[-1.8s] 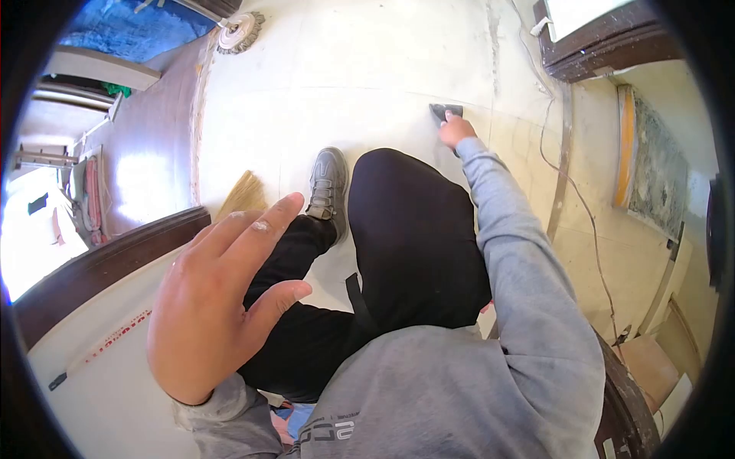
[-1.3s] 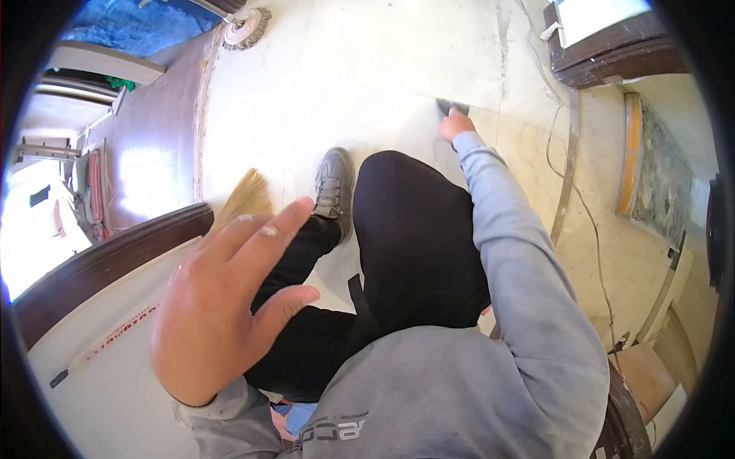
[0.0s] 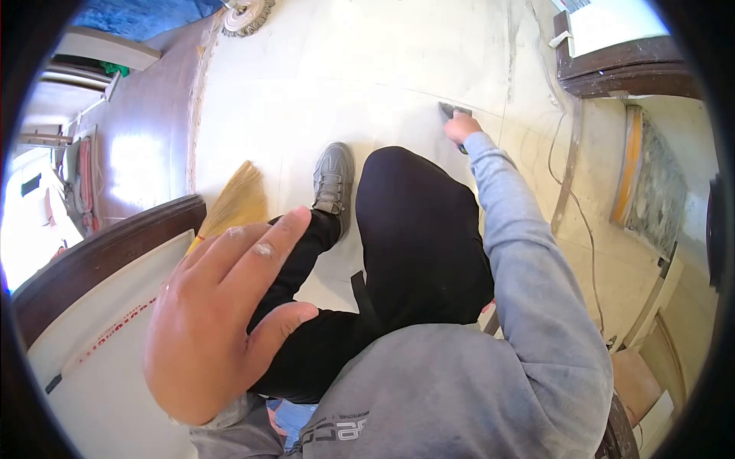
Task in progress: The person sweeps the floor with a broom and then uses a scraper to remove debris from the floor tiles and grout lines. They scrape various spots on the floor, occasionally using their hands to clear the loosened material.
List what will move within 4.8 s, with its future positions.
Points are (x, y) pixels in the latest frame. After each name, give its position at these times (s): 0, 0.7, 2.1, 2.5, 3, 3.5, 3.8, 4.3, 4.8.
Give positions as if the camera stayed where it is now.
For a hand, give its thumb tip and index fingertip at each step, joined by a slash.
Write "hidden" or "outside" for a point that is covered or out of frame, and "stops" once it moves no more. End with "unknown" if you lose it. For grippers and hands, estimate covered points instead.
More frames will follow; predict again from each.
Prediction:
metal scraper with black and yellow handle: (457, 117) (462, 121) (466, 122) (434, 131) (430, 114) (424, 147) (427, 144) (423, 134) (422, 134)
left hand: (319, 319)/(293, 214) (312, 317)/(292, 215) (349, 322)/(344, 231) (325, 322)/(309, 240) (359, 263)/(355, 182) (411, 126)/(406, 145) (424, 125)/(422, 139) (420, 114)/(413, 128) (420, 113)/(411, 127)
right hand: (452, 123)/(460, 109) (459, 124)/(466, 110) (465, 126)/(469, 115) (436, 134)/(437, 129) (426, 115)/(429, 126) (423, 140)/(428, 135) (428, 130)/(422, 142) (426, 116)/(421, 128) (426, 117)/(422, 132)

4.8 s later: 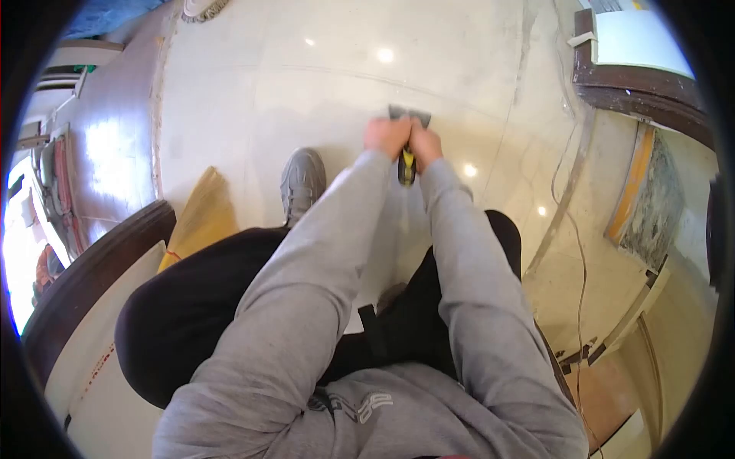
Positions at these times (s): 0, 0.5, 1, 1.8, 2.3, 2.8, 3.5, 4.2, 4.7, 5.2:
metal scraper with black and yellow handle: (408, 139) (405, 160) (408, 136) (386, 144) (388, 98) (362, 59) (318, 16) (253, 38) (214, 78) (202, 95)
left hand: (407, 116)/(395, 130) (401, 135)/(394, 149) (406, 117)/(401, 131) (172, 39)/(161, 38) (204, 151)/(198, 145) (243, 82)/(197, 94) (244, 82)/(197, 92) (238, 81)/(195, 94) (207, 73)/(205, 74) (205, 101)/(206, 86)
right hand: (413, 118)/(408, 133) (410, 133)/(409, 149) (410, 115)/(403, 131) (383, 153)/(390, 142) (393, 104)/(405, 98) (365, 63)/(375, 57) (327, 22)/(330, 12) (251, 40)/(263, 39) (218, 86)/(224, 89) (291, 45)/(290, 32)

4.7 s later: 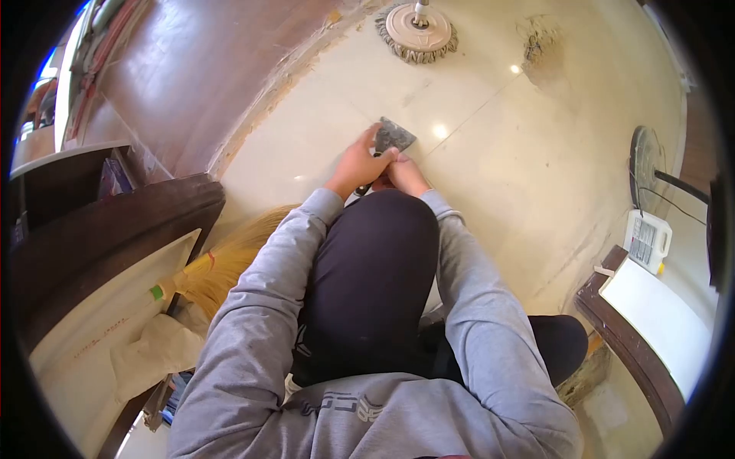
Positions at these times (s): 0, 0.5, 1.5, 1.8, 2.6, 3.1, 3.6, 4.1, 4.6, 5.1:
metal scraper with black and yellow handle: (385, 147) (358, 149) (385, 125) (393, 128) (408, 121) (386, 124) (385, 114) (386, 110) (374, 109) (370, 108)
left hand: (393, 148)/(377, 131) (360, 161)/(366, 140) (395, 132)/(396, 110) (402, 137)/(404, 115) (416, 136)/(413, 115) (399, 111)/(389, 121) (397, 104)/(389, 117) (398, 99)/(390, 113) (387, 99)/(381, 111) (381, 95)/(374, 108)
right hand: (381, 156)/(380, 161) (459, 180)/(466, 169) (458, 176)/(468, 161) stops

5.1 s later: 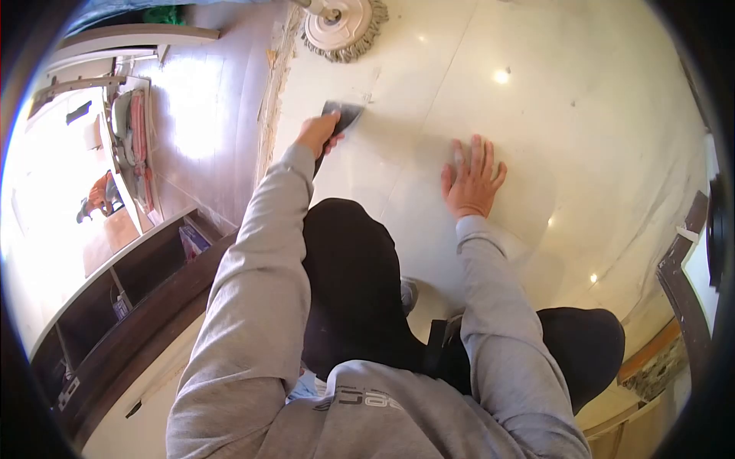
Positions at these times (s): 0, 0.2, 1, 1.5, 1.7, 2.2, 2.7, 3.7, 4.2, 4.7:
metal scraper with black and yellow handle: (335, 127) (336, 114) (335, 132) (337, 130) (344, 97) (323, 116) (356, 133) (366, 116) (371, 111) (383, 117)
left hand: (339, 109)/(340, 125) (339, 106)/(340, 123) (342, 115)/(342, 132) (343, 110)/(343, 127) (353, 75)/(354, 93) (330, 96)/(329, 101) (354, 110)/(357, 113) (359, 97)/(363, 104) (369, 90)/(367, 91) (378, 85)/(379, 97)

